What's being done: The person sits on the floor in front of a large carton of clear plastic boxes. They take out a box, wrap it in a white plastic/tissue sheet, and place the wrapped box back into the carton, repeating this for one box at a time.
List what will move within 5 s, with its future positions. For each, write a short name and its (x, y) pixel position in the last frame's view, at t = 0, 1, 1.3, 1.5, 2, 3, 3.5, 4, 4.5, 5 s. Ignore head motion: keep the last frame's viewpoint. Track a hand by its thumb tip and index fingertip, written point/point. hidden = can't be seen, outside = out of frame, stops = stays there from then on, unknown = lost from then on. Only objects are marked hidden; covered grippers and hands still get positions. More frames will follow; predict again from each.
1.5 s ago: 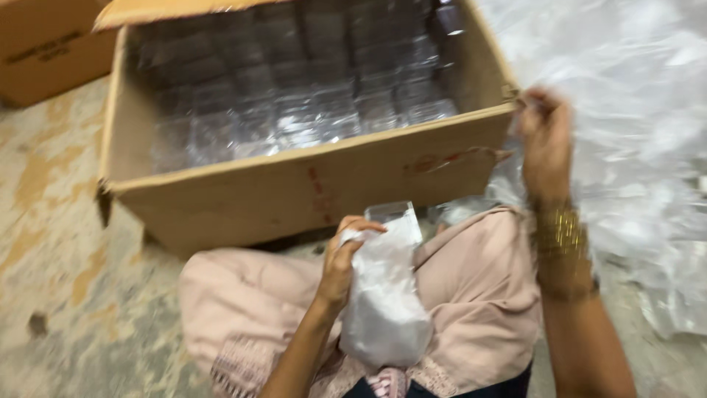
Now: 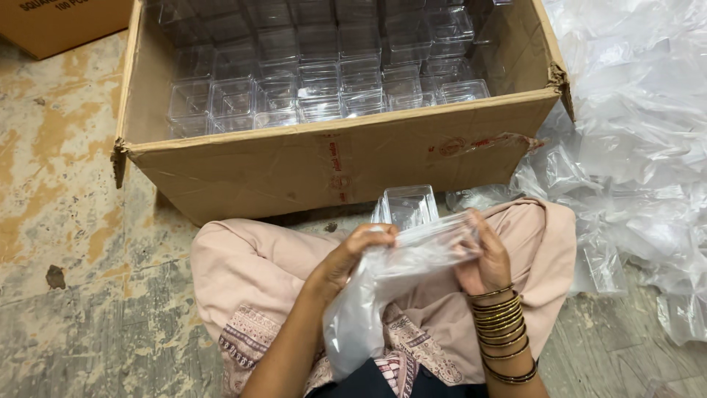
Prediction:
bunch of thin translucent plastic bags: (359, 304) (391, 274) (394, 284) (404, 309) (402, 285) (386, 285) (386, 288) (383, 288) stops
clear plastic box: (409, 208) (401, 242) (413, 260) (417, 257) hidden hidden hidden hidden hidden hidden
left hand: (394, 238)/(398, 237) (393, 207)/(395, 214) (399, 224)/(402, 227) (409, 229)/(412, 230) (389, 216)/(395, 218) (396, 209)/(388, 220) (390, 208)/(389, 220) (394, 213)/(386, 220) (385, 207)/(389, 218) (388, 210)/(392, 218)
right hand: (474, 220)/(466, 218) (430, 227)/(416, 213) (434, 243)/(424, 232) (471, 233)/(462, 238) (632, 59)/(649, 44) (410, 220)/(412, 229) (406, 224)/(406, 220) (405, 220)/(406, 217) (403, 221)/(407, 215) (415, 212)/(414, 218)

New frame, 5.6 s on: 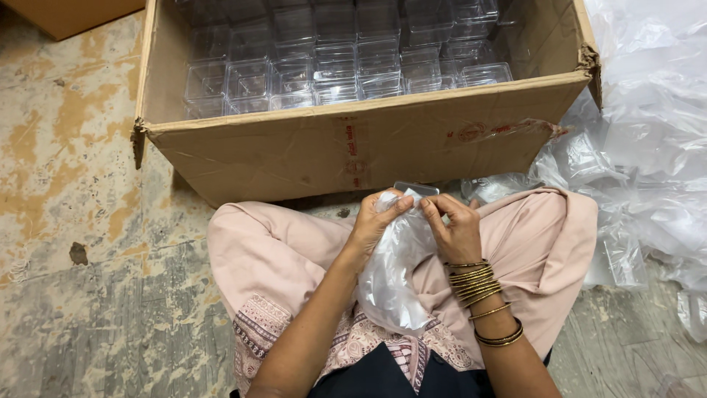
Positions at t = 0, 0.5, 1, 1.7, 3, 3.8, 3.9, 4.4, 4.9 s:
bunch of thin translucent plastic bags: (394, 272) (393, 273) (396, 273) (387, 268) (376, 278) (387, 264) (388, 262) (382, 259) (384, 264)
clear plastic box: (416, 193) (416, 193) (416, 193) (416, 193) (400, 228) (699, 36) hidden hidden hidden
left hand: (407, 202)/(406, 207) (407, 198)/(405, 204) (405, 197)/(405, 207) (410, 217)/(412, 207) (397, 194)/(399, 197) (393, 204)/(401, 192) (393, 197)/(402, 193) (394, 187)/(389, 198) (405, 202)/(401, 198)
right hand: (423, 204)/(424, 205) (422, 203)/(423, 201) (424, 200)/(425, 202) (454, 215)/(454, 200) (428, 213)/(420, 207) outside (702, 28)/(704, 20) (421, 197)/(419, 203) (422, 196)/(421, 204)

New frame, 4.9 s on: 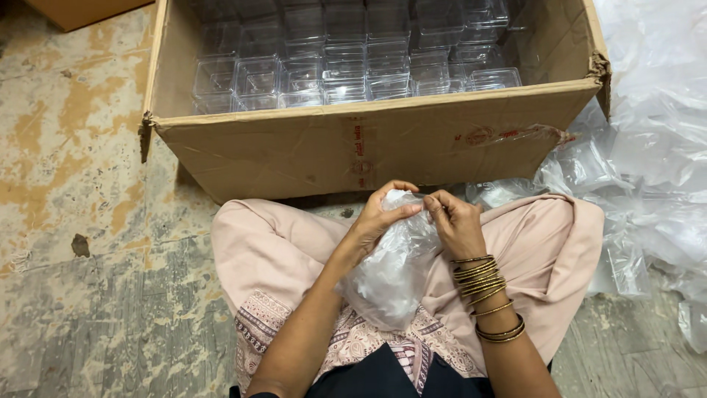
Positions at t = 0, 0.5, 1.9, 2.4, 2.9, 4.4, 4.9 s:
bunch of thin translucent plastic bags: (389, 265) (382, 264) (378, 256) (359, 262) (355, 277) (341, 195) (339, 192)
clear plastic box: hidden hidden (412, 212) (392, 218) (387, 231) hidden hidden
left hand: (411, 204)/(407, 200) (403, 198)/(396, 201) (403, 212)/(394, 183) (391, 192)/(394, 192) (403, 200)/(404, 201) (366, 171)/(374, 160) (365, 169)/(378, 155)
right hand: (429, 198)/(427, 206) (423, 203)/(420, 206) (435, 220)/(436, 209) (419, 204)/(410, 189) (424, 211)/(426, 219) outside outside

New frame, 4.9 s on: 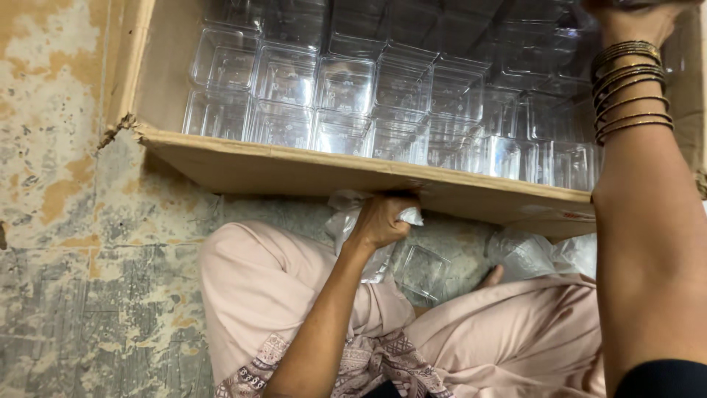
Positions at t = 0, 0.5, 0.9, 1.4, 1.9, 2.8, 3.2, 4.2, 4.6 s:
bunch of thin translucent plastic bags: (365, 241) (369, 248) (366, 252) (360, 256) (358, 256) (358, 323) (327, 318) (351, 323) (355, 326)
stack of clear plastic boxes: (613, 11) (638, 71) (536, 260) (441, 263) (442, 269) (483, 295) (373, 384) (411, 302) (409, 304)
left hand: (401, 221)/(419, 206) (403, 224)/(415, 214) (404, 235)/(414, 226) (400, 262)/(402, 255) (403, 262)/(412, 252) (404, 269)/(393, 246) (406, 297)/(397, 273) (406, 293)/(398, 235) (410, 289)/(411, 247)
right hand: (588, 7)/outside (612, 93)/(687, 41) (529, 309)/(551, 225) (441, 303)/(464, 240) (444, 301)/(466, 241) (465, 331)/(501, 261) outside/(383, 325) (414, 305)/(437, 281) (410, 318)/(431, 248)

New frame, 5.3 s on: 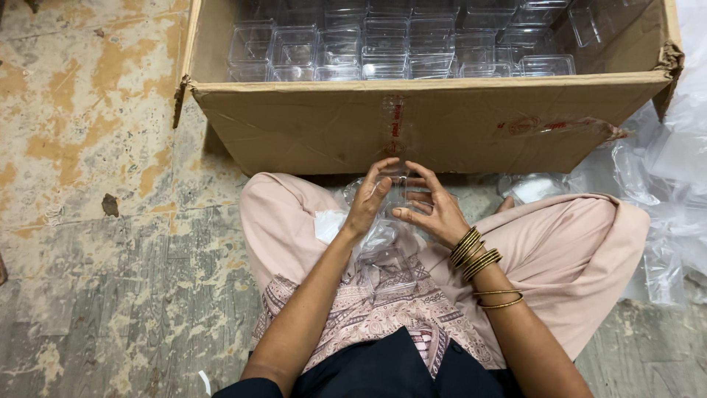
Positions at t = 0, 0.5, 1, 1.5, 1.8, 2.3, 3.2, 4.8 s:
stack of clear plastic boxes: (398, 197) (399, 197) (434, 196) (438, 202) (442, 190) (452, 189) stops
left hand: (387, 180)/(397, 161) (391, 185)/(395, 163) (377, 169)/(376, 156) (373, 164)/(376, 176) (401, 191)/(406, 185) (406, 189)/(407, 190) (409, 192)/(408, 191) (409, 188)/(422, 178)
right hand: (395, 216)/(411, 163) (395, 218)/(407, 164) (430, 217)/(443, 172) (399, 294)/(389, 248) (447, 212)/(462, 171) (505, 14)/(521, 7) unknown

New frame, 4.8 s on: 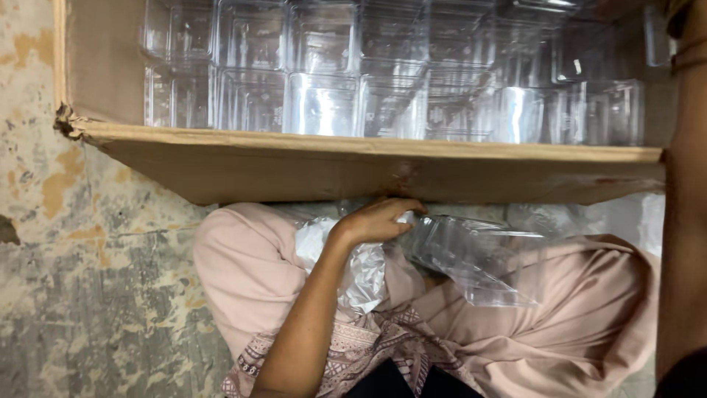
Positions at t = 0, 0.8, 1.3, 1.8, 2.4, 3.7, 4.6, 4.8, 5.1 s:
bunch of thin translucent plastic bags: (347, 263) (345, 263) (346, 263) (347, 259) (345, 282) outside outside stops
stack of clear plastic boxes: hidden hidden hidden (554, 15) (571, 285) (577, 282) stops
left hand: (410, 227)/(423, 211) (416, 228)/(418, 214) (418, 226)/(417, 214) (415, 223)/(415, 211) (400, 215)/(394, 215) (472, 372)/(462, 369) (467, 351)/(469, 347) (472, 350)/(457, 354) (472, 357)/(467, 354)
right hand: (558, 16)/(563, 11) (527, 25)/(525, 18) unknown

